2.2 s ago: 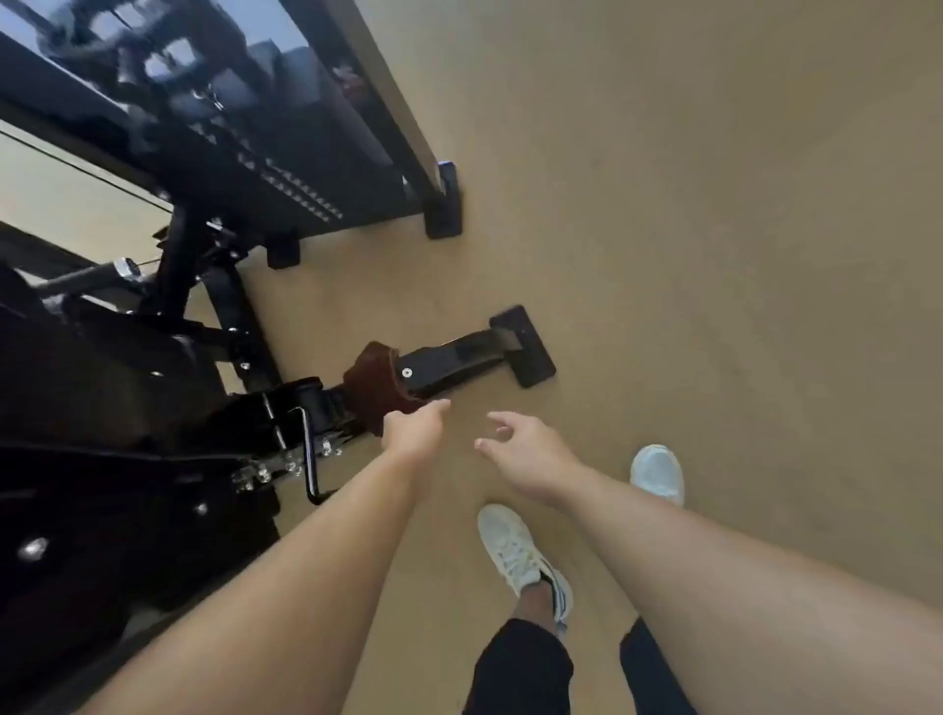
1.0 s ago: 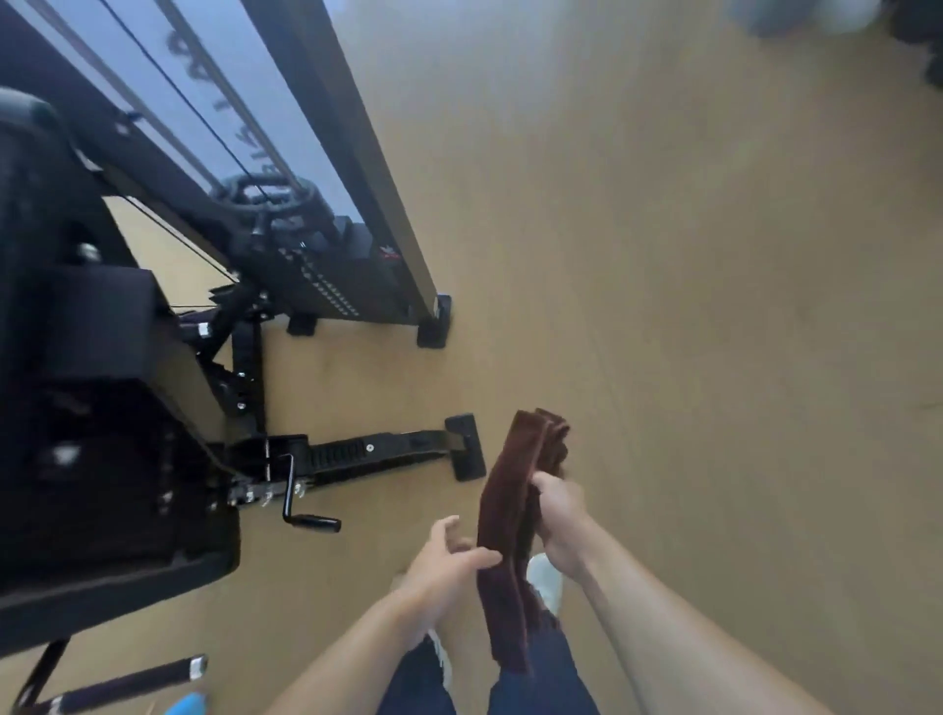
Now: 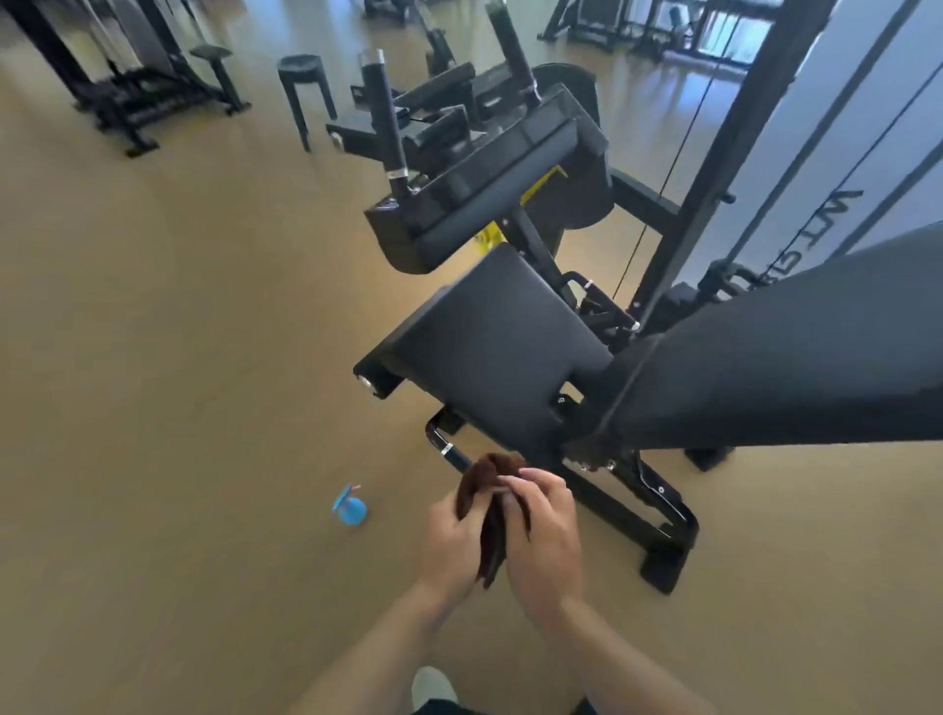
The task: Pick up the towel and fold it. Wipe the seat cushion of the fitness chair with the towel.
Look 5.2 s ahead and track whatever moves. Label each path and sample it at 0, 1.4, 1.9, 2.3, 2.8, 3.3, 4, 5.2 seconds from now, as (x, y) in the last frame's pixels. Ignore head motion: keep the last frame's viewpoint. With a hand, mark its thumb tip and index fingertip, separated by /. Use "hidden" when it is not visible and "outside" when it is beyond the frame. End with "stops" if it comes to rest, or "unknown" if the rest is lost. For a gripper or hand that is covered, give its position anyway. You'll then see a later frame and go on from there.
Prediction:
brown towel: (491, 501) (466, 324) (482, 326) (497, 329) (504, 355) (528, 332) (498, 351) (452, 336)
left hand: (486, 494)/(506, 492) (458, 321)/(474, 328) (473, 313)/(483, 313) (458, 302)/(477, 299) (444, 338)/(456, 321) (509, 326)/(522, 319) (485, 347)/(487, 357) (420, 324)/(418, 310)
right hand: (506, 496)/(495, 484) (469, 336)/(461, 330) (525, 381)/(521, 397) (533, 351)/(500, 368) (554, 379)/(551, 384) (547, 320)/(544, 320) (511, 357)/(512, 361) (438, 349)/(456, 325)

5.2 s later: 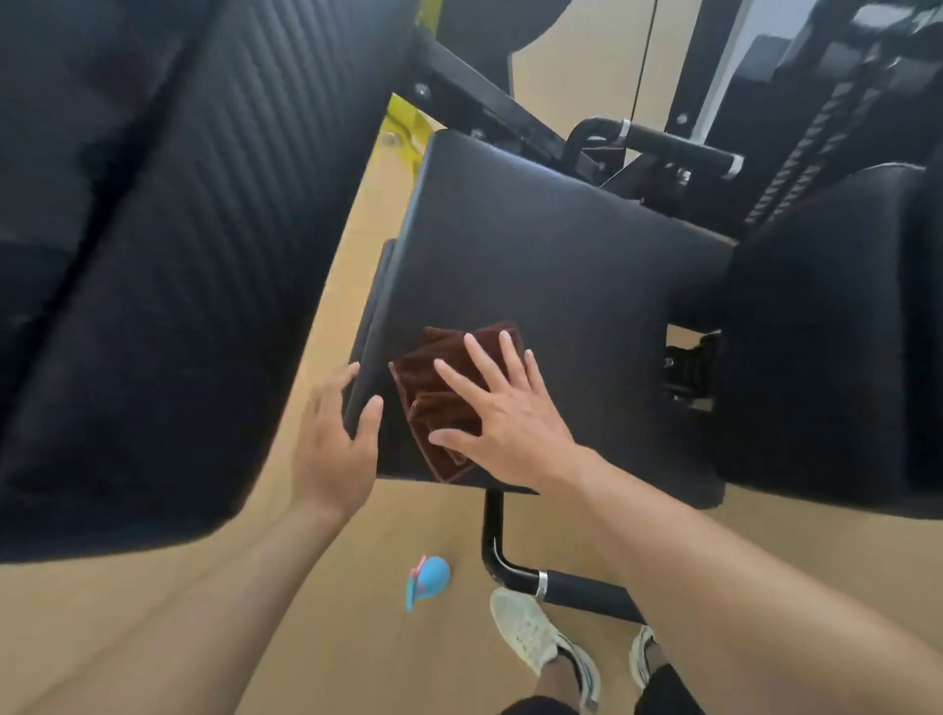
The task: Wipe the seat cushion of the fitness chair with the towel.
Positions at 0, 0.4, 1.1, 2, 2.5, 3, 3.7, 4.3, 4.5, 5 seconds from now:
brown towel: (446, 395) (469, 315) (487, 280) (437, 434) (413, 288) (451, 328) (571, 298) (571, 238) (542, 264) (670, 231)
left hand: (373, 399)/(357, 368) (446, 341)/(437, 302) (447, 333)/(436, 286) (384, 356)/(363, 311) (387, 372)/(363, 326) (397, 380)/(377, 338) (511, 300)/(492, 266) (511, 315)/(489, 277) stops
right hand: (434, 431)/(440, 357) (464, 338)/(460, 289) (487, 303)/(487, 263) (440, 484)/(420, 446) (408, 298)/(404, 252) (453, 356)/(440, 334) (556, 308)/(576, 270) (564, 265)/(563, 242) (529, 293)/(528, 257) (669, 249)/(687, 215)

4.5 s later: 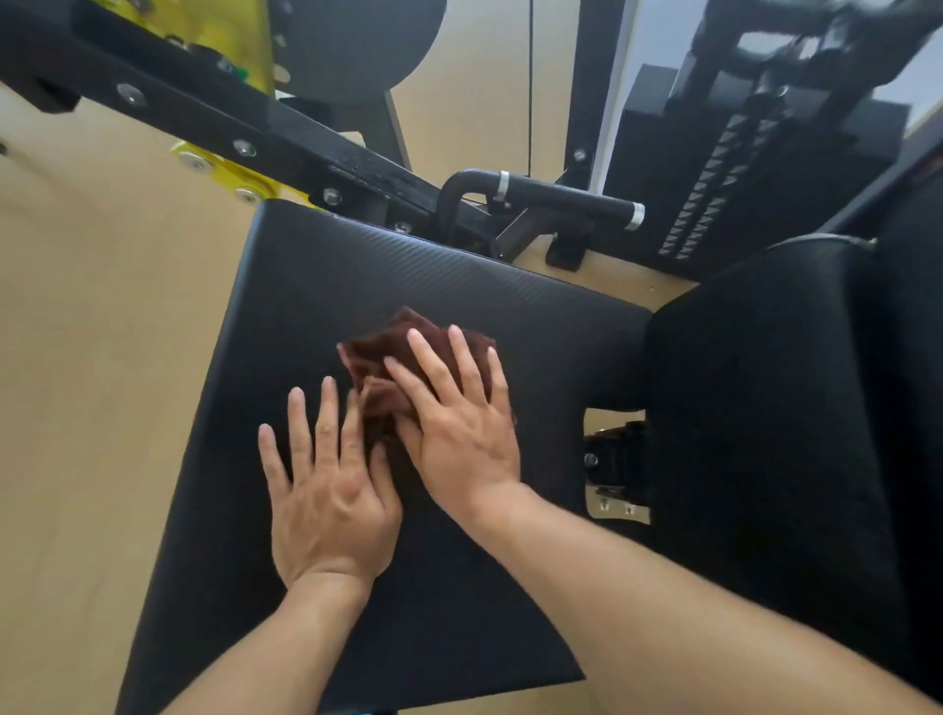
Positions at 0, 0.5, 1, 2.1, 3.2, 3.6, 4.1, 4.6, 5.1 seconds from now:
brown towel: (413, 369) (570, 304) (533, 274) (505, 404) (510, 373) (578, 606) (474, 591) (631, 519) (487, 557)
right hand: (399, 411)/(395, 361) (572, 326)/(588, 282) (523, 284)/(536, 251) (480, 454)/(495, 405) (485, 406)/(506, 349) (548, 656)/(580, 585) (436, 708)/(426, 627) (632, 525)/(606, 511) (508, 560)/(554, 485)

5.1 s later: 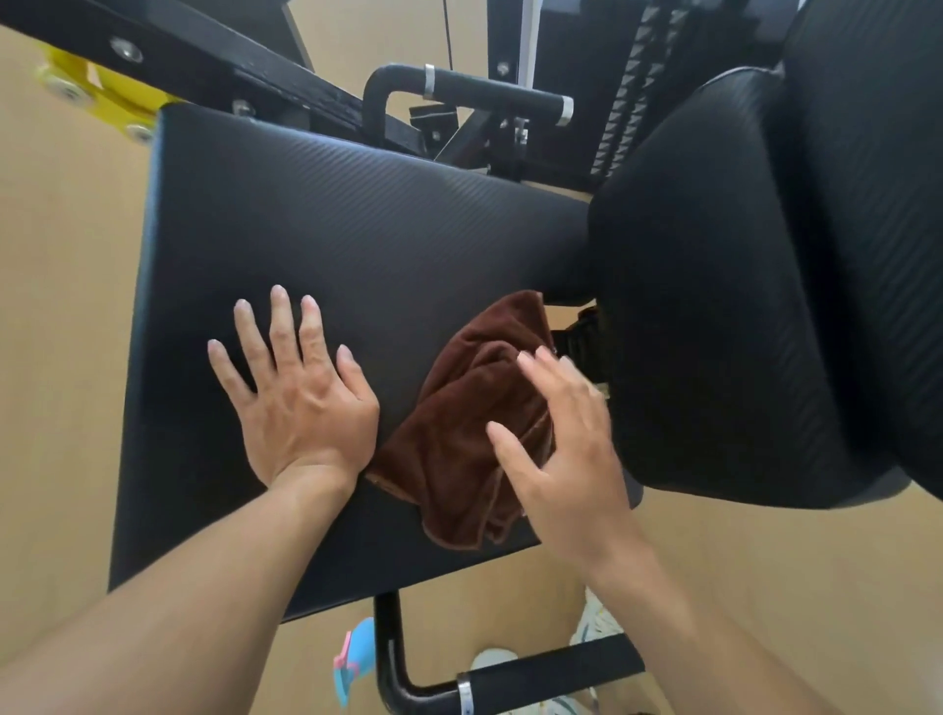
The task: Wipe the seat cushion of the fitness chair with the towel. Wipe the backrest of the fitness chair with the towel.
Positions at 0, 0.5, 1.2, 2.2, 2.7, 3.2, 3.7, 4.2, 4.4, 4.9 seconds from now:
brown towel: (467, 425) (493, 301) (539, 491) outside outside outside (165, 543) (167, 326) (135, 382) (128, 460)
left hand: (337, 351)/(291, 301) (338, 350)/(291, 300) (340, 351)/(296, 301) outside outside outside (92, 575)/(142, 528) outside/(21, 453) outside outside/(31, 462)
right hand: (488, 423)/(522, 349) (506, 263)/(529, 218) (550, 450)/(583, 397) outside outside outside (89, 575)/(221, 475) (125, 301)/(121, 237) (114, 381)/(112, 302) (103, 454)/(100, 376)

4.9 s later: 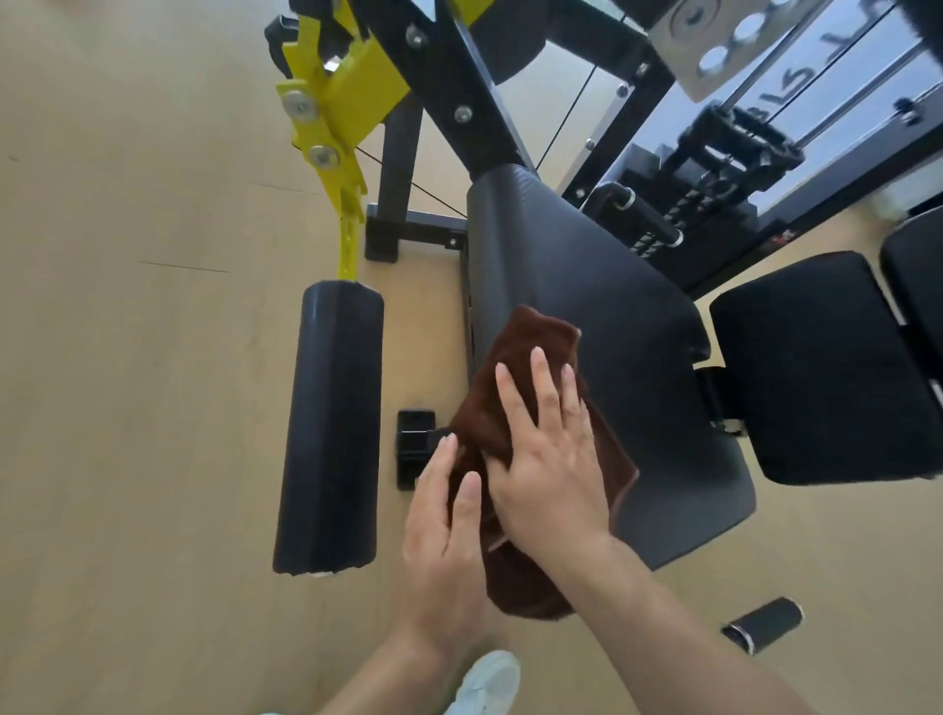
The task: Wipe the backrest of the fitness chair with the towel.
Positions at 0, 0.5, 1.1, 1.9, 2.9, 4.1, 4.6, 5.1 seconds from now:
brown towel: (533, 435) (506, 314) (480, 245) (512, 316) (628, 499) (687, 368) (694, 425) (798, 362)
left hand: (477, 463)/(465, 427) (549, 416)/(494, 369) (575, 451)/(509, 385) (453, 590)/(399, 535) (674, 472)/(640, 431) (676, 526)/(634, 464) (656, 532)/(621, 474) (667, 528)/(633, 464)
right hand: (481, 431)/(509, 361) (480, 278)/(492, 229) (490, 179)/(513, 151) (477, 341)/(510, 254) (608, 436)/(601, 398) (681, 387)/(679, 360) (704, 436)/(704, 375) (751, 381)/(771, 347)

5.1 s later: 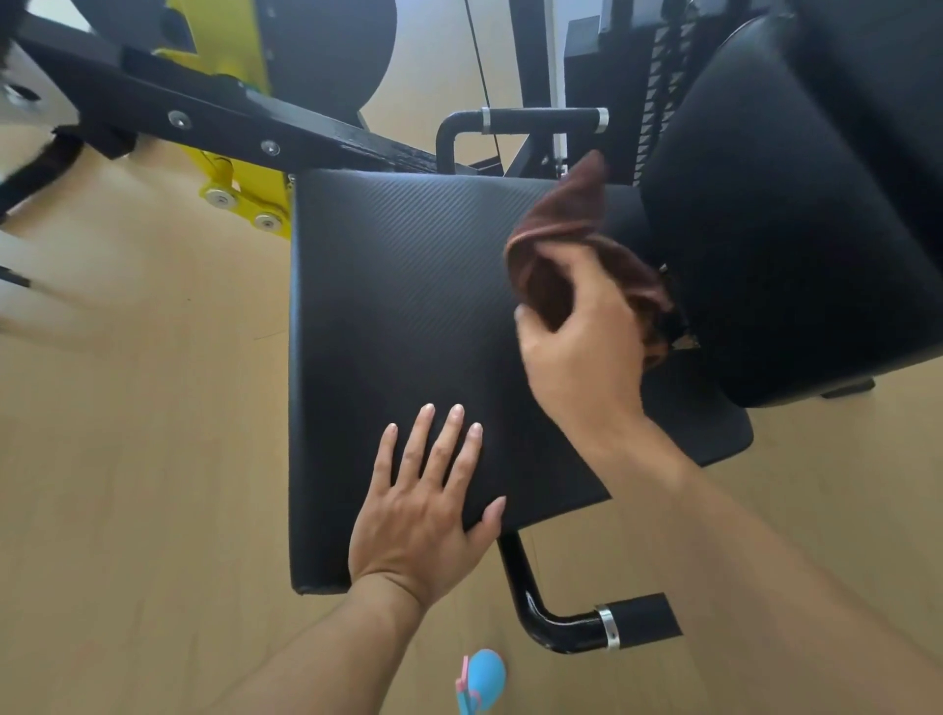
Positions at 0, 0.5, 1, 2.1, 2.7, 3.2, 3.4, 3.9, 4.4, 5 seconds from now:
brown towel: (582, 254) (493, 275) (477, 360) (360, 174) (585, 180) (449, 283) (460, 317) (300, 596) (525, 435) (642, 383)
left hand: (493, 494)/(466, 428) (490, 496)/(465, 428) (493, 501)/(466, 431) (491, 502)/(465, 429) (488, 494)/(462, 426) (491, 485)/(464, 430) (506, 493)/(439, 414) (358, 656)/(321, 628) (553, 642)/(472, 588) (687, 654)/(536, 537)
right hand: (516, 304)/(529, 252) (466, 305)/(475, 265) (484, 411)/(471, 373) (357, 221)/(346, 206) (594, 200)/(586, 173) (455, 337)/(450, 304) (469, 363)/(460, 339) (361, 621)/(299, 614) (595, 485)/(562, 428) (652, 429)/(643, 403)

